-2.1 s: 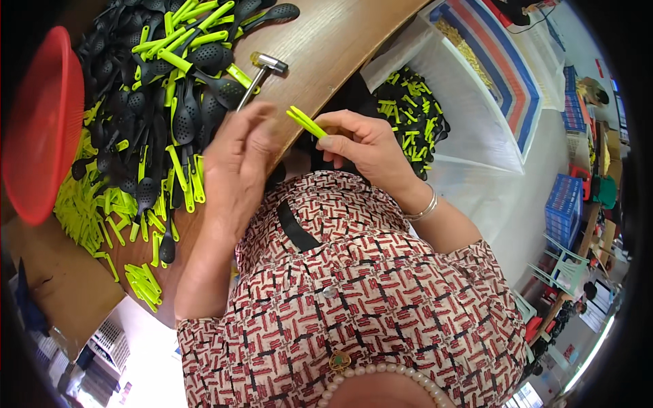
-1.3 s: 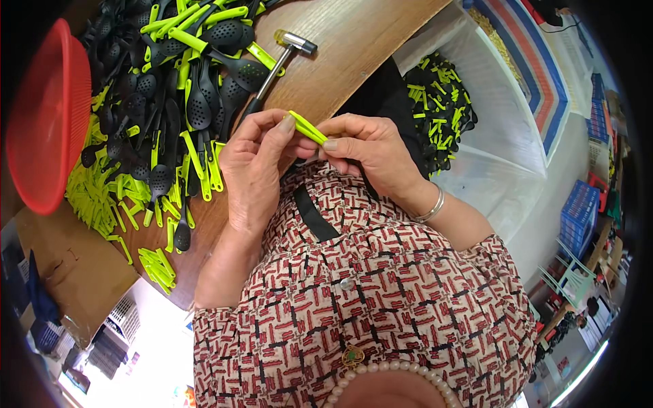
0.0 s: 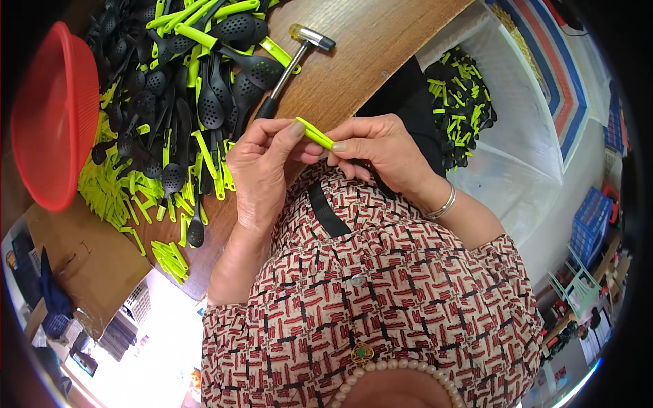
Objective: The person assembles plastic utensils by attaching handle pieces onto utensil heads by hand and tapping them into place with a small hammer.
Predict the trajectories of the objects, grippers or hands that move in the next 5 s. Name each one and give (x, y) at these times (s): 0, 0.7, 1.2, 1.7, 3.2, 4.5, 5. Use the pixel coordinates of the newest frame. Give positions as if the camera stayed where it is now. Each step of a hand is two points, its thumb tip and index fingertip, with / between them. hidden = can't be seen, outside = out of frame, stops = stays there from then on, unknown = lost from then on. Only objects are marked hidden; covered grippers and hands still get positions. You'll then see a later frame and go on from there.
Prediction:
black slotted spoon head: hidden (385, 184) (378, 185) (372, 182) (371, 181) (401, 114) (357, 161)
green handle cover piece: (315, 137) (319, 136) (309, 124) (312, 114) (311, 126) hidden (319, 7)
green handle base piece: (316, 131) (319, 123) (316, 110) (318, 107) (321, 110) (386, 68) (337, 160)
left hand: (294, 124)/(298, 123) (289, 100)/(302, 106) (294, 110)/(296, 91) (303, 111)/(298, 90) (298, 119)/(296, 94) (333, 13)/outside (312, 169)/(302, 164)
right hand: (335, 145)/(323, 145) (335, 129)/(314, 141) (333, 128)/(311, 126) (334, 128)/(322, 123) (338, 124)/(319, 127) (395, 88)/(379, 78) (351, 160)/(338, 155)

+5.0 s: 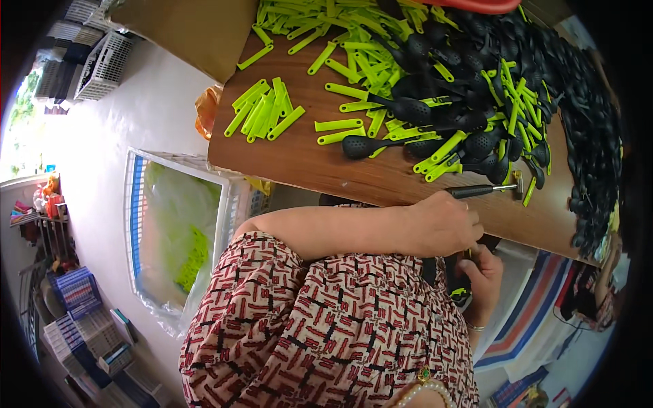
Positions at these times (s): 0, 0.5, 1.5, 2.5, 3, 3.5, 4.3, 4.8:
black slotted spoon head: (466, 261) (459, 263) (470, 256) (466, 242) (470, 237) (475, 227) (478, 231) (475, 237)
green handle base piece: hidden hidden hidden hidden hidden (468, 158) (488, 223) (481, 214)
left hand: (468, 244)/(463, 234) (444, 248)/(440, 241) (353, 154)/(356, 149) (341, 61)/(346, 54) (362, 74)/(365, 63) (460, 153)/(457, 154) (483, 219)/(489, 214) (478, 212)/(483, 208)
right hand: (465, 257)/(461, 246) (458, 261)/(466, 269) (460, 257)/(465, 255) (458, 244)/(462, 246) (463, 239)/(469, 236) (472, 234)/(483, 230) (479, 239)/(490, 234) (473, 242)/(482, 234)

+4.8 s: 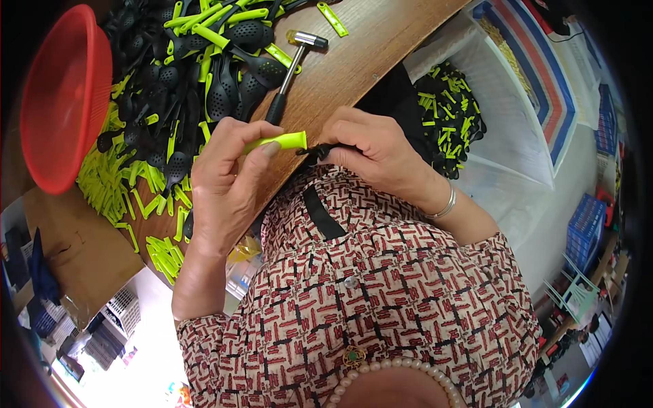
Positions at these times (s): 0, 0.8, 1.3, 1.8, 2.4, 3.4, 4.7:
black slotted spoon head: (318, 152) (322, 162) (323, 158) (330, 152) hidden (390, 145) (400, 129)
green handle cover piece: (333, 19) (333, 19) (333, 19) (333, 19) (333, 19) (352, 81) (352, 73)
green handle base piece: (280, 142) (306, 162) (308, 158) (317, 152) (341, 135) (355, 72) (351, 75)
left hand: (273, 149)/(274, 136) (294, 168)/(294, 151) (295, 165)/(294, 153) (299, 159)/(304, 151) (315, 119)/(314, 102) (330, 74)/(346, 65) (346, 51)/(346, 48)
right hand: (325, 157)/(322, 140) (320, 169)/(321, 161) (323, 166)/(336, 155) (331, 163)/(341, 156) (371, 148)/(363, 124) (374, 104)/(366, 103) (368, 88)/(370, 105)

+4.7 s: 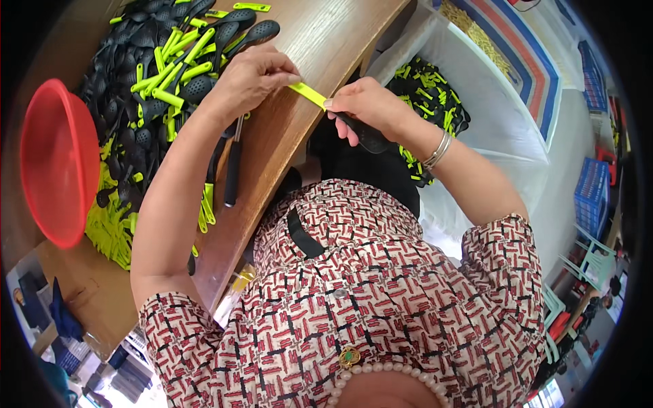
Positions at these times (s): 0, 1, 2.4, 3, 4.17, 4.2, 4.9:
small hammer: (238, 135) (240, 94) (254, 134) (250, 115) stops
black slotted spoon head: (365, 135) (363, 112) (413, 106) hidden hidden hidden hidden
green handle cover piece: (308, 94) (308, 74) (365, 71) hidden hidden hidden hidden
green handle base piece: (308, 96) (309, 75) (366, 73) hidden hidden hidden hidden
slotted spoon with green handle: hidden hidden hidden hidden (292, 112) (292, 113) (308, 138)
left hand: (299, 75)/(299, 72) (234, 134)/(230, 132) (255, 171)/(243, 152) (249, 179)/(235, 167) (260, 136)/(254, 123) (259, 136)/(255, 124) (293, 152)/(281, 138)
right hand: (326, 104)/(333, 119) (329, 84)/(329, 96) (387, 86)/(378, 91) (222, 37)/(211, 32) (312, 108)/(301, 85) (312, 113)/(302, 92) (334, 139)/(324, 124)

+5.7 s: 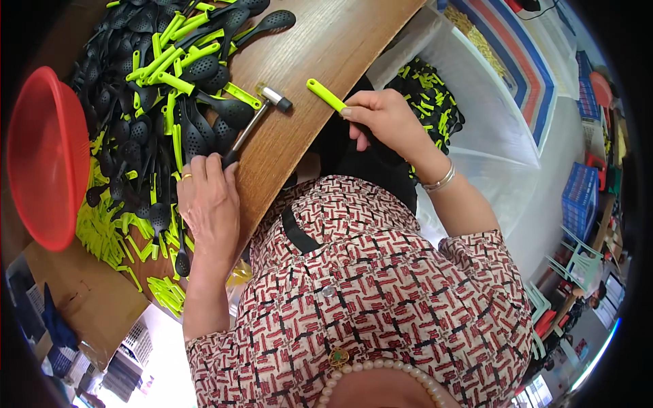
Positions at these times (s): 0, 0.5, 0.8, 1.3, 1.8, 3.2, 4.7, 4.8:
small hammer: (252, 125) (268, 106) (276, 116) (260, 105) (277, 93) (264, 159) (257, 138) (243, 123)
slotted spoon with green handle: hidden hidden hidden hidden hidden hidden outside (309, 19)
bunch of green-handled spoons: (171, 59) (171, 59) (171, 59) (171, 59) (171, 59) (171, 59) outside (220, 8)
left hand: (230, 166)/(218, 159) (245, 157)/(242, 148) (249, 167)/(248, 156) (245, 163)/(242, 148) (257, 145)/(253, 133) (244, 193)/(230, 180) (239, 173)/(230, 163) (231, 165)/(226, 159)
right hand: (346, 111)/(345, 119) (340, 111)/(340, 121) (345, 112)/(336, 115) (346, 111)/(341, 111) (347, 102)/(345, 108) (444, 90)/(445, 81) outside (305, 34)/(309, 32)

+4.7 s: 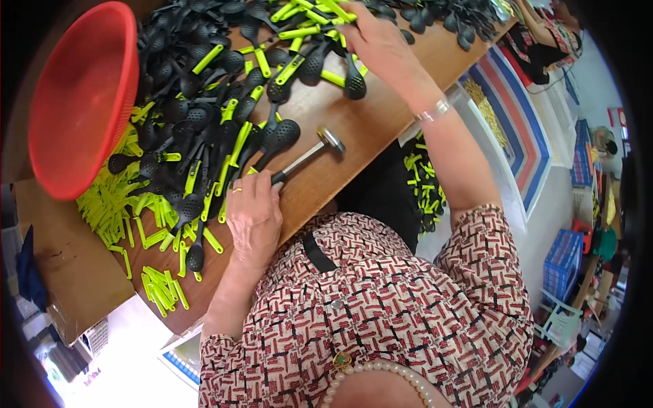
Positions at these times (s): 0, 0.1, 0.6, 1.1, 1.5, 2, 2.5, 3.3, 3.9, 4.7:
small hammer: (303, 159) (294, 143) (326, 156) (315, 131) (318, 137) (339, 149) (282, 155) (278, 165) (297, 154) (271, 190)
slotted spoon with green handle: (345, 16) (368, 73) (369, 156) (374, 150) (375, 149) (375, 154) hidden hidden hidden hidden
bunch of green-handled spoons: (306, 22) (311, 40) stops
pair of green-handled slotted spoons: hidden hidden hidden hidden hidden hidden hidden (348, 36) (376, 143) (378, 131)
left hand: (273, 186)/(267, 175) (268, 177)/(264, 170) (301, 185)/(297, 171) (286, 163)/(294, 140) (289, 165)/(295, 143) (309, 177)/(318, 155) (262, 186)/(262, 165) (262, 195)/(257, 179) (276, 182)/(274, 167) (225, 93)/(225, 85)
right hand: (340, 35)/(340, 24) (363, 85)/(364, 83) (372, 156)/(368, 169) (378, 151)/(380, 156) (379, 148)/(375, 163) (374, 156)/(360, 164) (434, 125)/(440, 114) (363, 35)/(359, 29) (391, 136)/(387, 126) (411, 132)/(411, 121)

